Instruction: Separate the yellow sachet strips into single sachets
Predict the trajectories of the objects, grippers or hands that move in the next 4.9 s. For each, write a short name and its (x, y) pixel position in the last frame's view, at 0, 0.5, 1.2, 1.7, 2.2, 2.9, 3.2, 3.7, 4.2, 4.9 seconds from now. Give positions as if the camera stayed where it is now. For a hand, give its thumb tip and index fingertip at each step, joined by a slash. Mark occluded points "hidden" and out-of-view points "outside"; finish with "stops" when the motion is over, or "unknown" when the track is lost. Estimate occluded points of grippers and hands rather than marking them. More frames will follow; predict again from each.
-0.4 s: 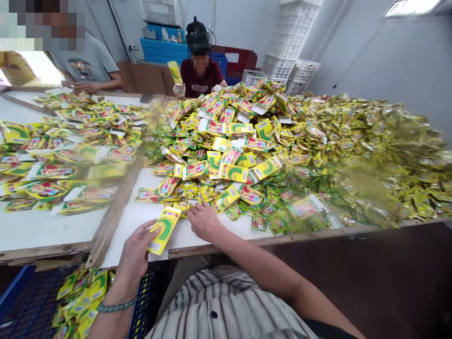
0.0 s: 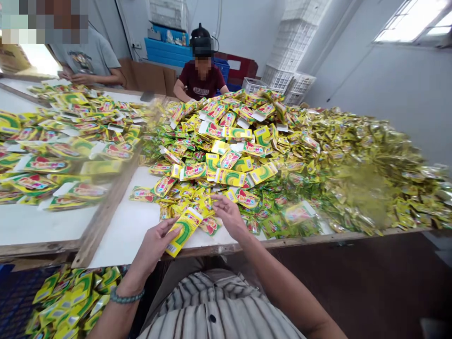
yellow-green carton: (183, 232) (204, 231) (214, 253) (232, 246) (223, 254) (216, 256) (217, 254) (191, 220) hidden hidden
yellow-green carton: (223, 201) (223, 201) (223, 201) (223, 201) (223, 201) (223, 201) (223, 201) (223, 201) (226, 198) (179, 225)
small yellow sachet: (206, 203) (215, 214) (223, 232) hidden hidden hidden hidden hidden hidden hidden
small green sachet: hidden hidden hidden (268, 225) (238, 228) (224, 237) hidden hidden hidden hidden
left hand: (183, 227)/(180, 219) (207, 212)/(210, 211) (224, 246)/(220, 230) (240, 243)/(232, 230) (233, 245)/(227, 233) (229, 248)/(227, 234) (229, 244)/(228, 231) (200, 235)/(197, 228) (195, 209)/(189, 205) (182, 220)/(172, 213)
right hand: (212, 207)/(209, 198) (218, 213)/(217, 208) (224, 236)/(223, 232) (269, 228)/(270, 227) (237, 228)/(241, 227) (227, 235)/(227, 236) (226, 237)/(221, 241) (226, 224)/(225, 218) (237, 204)/(232, 197) (214, 196)/(212, 187)

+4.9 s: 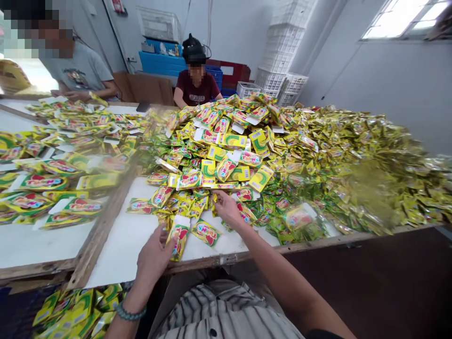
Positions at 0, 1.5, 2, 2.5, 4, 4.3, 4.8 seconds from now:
yellow-green carton: (177, 237) (178, 241) (178, 241) (175, 233) (200, 252) (201, 250) (138, 208)
small yellow sachet: (215, 201) (218, 238) (215, 241) hidden hidden hidden hidden
small green sachet: hidden (247, 238) (226, 237) (223, 230) (212, 232) hidden hidden
left hand: (180, 232)/(170, 224) (224, 239)/(217, 239) (223, 249)/(218, 236) (200, 241)/(181, 225) (207, 244)/(203, 232) (205, 241)/(203, 232) (147, 207)/(140, 202)
right hand: (212, 203)/(209, 195) (249, 238)/(253, 237) unknown

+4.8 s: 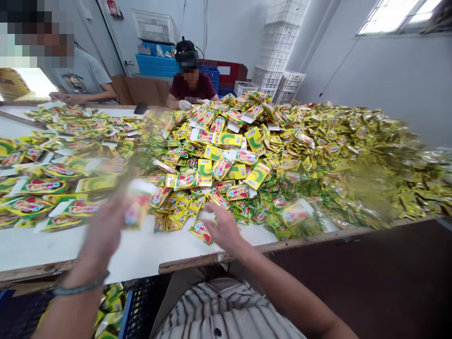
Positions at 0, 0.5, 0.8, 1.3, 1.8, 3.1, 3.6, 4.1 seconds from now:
yellow-green carton: hidden (197, 217) (196, 239) (186, 253) (173, 262) (192, 258) (197, 259) hidden
small green sachet: hidden hidden (247, 210) (196, 229) (184, 236) hidden hidden hidden
small yellow sachet: hidden hidden hidden hidden (197, 207) (202, 231) hidden hidden
left hand: (144, 206)/(139, 202) (205, 216)/(199, 212) (203, 229)/(197, 221) (193, 243)/(190, 225) (179, 244)/(177, 229) (202, 249)/(200, 231) (203, 254)/(206, 240) (146, 203)/(135, 197)
right hand: (203, 221)/(203, 206) (208, 237)/(201, 226) (252, 215)/(243, 209) (201, 221)/(206, 219) (201, 223)/(193, 218) (205, 236)/(206, 235) (199, 249)/(202, 252) (228, 232)/(230, 216)

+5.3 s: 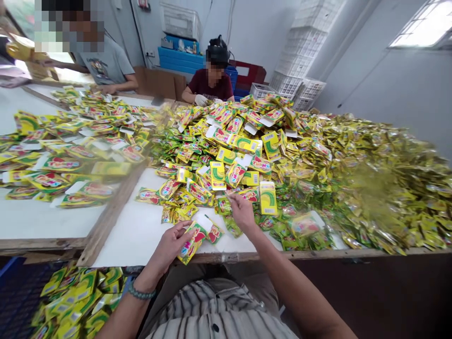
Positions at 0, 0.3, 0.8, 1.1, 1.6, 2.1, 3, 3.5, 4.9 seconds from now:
yellow-green carton: (193, 239) (193, 247) (188, 253) (186, 245) (195, 245) (195, 246) hidden hidden hidden
small green sachet: (224, 202) (210, 228) (208, 231) (200, 222) hidden hidden hidden hidden hidden
small yellow sachet: hidden hidden hidden (216, 200) (212, 223) (207, 228) hidden hidden hidden
left hand: (197, 229)/(195, 221) (199, 234)/(197, 226) (197, 236)/(196, 230) (193, 229)/(189, 224) (200, 234)/(197, 225) (200, 233)/(197, 224) (188, 196)/(184, 195) (201, 230)/(203, 230) (177, 217)/(175, 216)
right hand: (226, 201)/(222, 201) (211, 217)/(208, 220) (206, 216)/(205, 220) (221, 209)/(217, 206) (203, 223)/(207, 225) (206, 226)/(206, 226) (233, 228)/(236, 213) (235, 230)/(234, 230) (192, 228)/(191, 225)

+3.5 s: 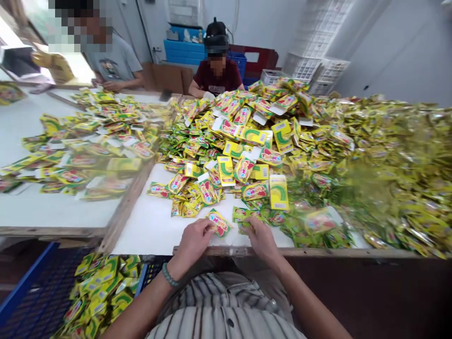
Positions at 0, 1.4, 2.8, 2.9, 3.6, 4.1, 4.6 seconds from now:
yellow-green carton: (218, 223) hidden (236, 224) (233, 230) (222, 243) (216, 249) (208, 256)
small green sachet: hidden hidden (250, 213) (246, 216) (227, 228) hidden hidden
left hand: (210, 224)/(211, 224) (186, 211)/(184, 210) (235, 224)/(232, 220) (234, 228)/(233, 224) (229, 236)/(227, 226) (224, 240)/(223, 230) (217, 245)/(217, 236)
right hand: (244, 225)/(242, 225) (200, 222)/(199, 219) (253, 211)/(253, 208) (246, 215)/(245, 214) (235, 225)/(231, 227) (222, 237)/(222, 226) (218, 239)/(218, 223)

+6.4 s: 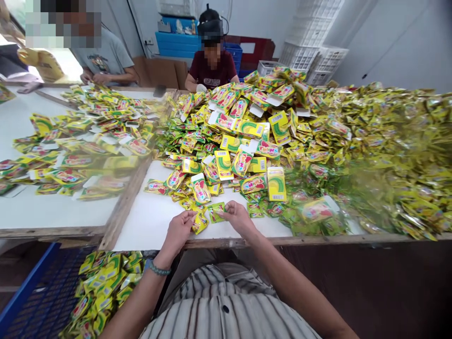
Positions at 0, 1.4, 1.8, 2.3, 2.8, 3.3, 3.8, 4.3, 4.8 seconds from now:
yellow-green carton: (200, 189) (211, 217) (211, 227) (211, 240) hidden hidden hidden hidden hidden
yellow-green carton: (175, 179) (175, 179) (175, 179) (175, 179) (175, 179) (175, 179) (175, 179) (175, 179) (209, 216)
small green sachet: (216, 212) (228, 201) (223, 208) hidden hidden hidden hidden hidden hidden
small yellow sachet: hidden hidden hidden (197, 209) (197, 209) (215, 216) (219, 217) hidden hidden
small green sachet: hidden hidden hidden hidden (252, 205) (232, 214) (229, 216) (239, 211) (234, 213)
left hand: (200, 216)/(198, 214) (216, 214)/(214, 211) (222, 221)/(220, 213) (219, 225)/(221, 221) (176, 190)/(166, 192) (216, 214)/(211, 212) (222, 214)/(217, 209) (208, 189)/(211, 185) (210, 215)/(206, 205)
right hand: (216, 212)/(223, 212) (228, 199)/(232, 203) (222, 208)/(221, 203) (211, 226)/(214, 220) (249, 212)/(247, 203) (232, 211)/(231, 207) (225, 214)/(224, 212) (236, 209)/(236, 207) (230, 214)/(228, 211)

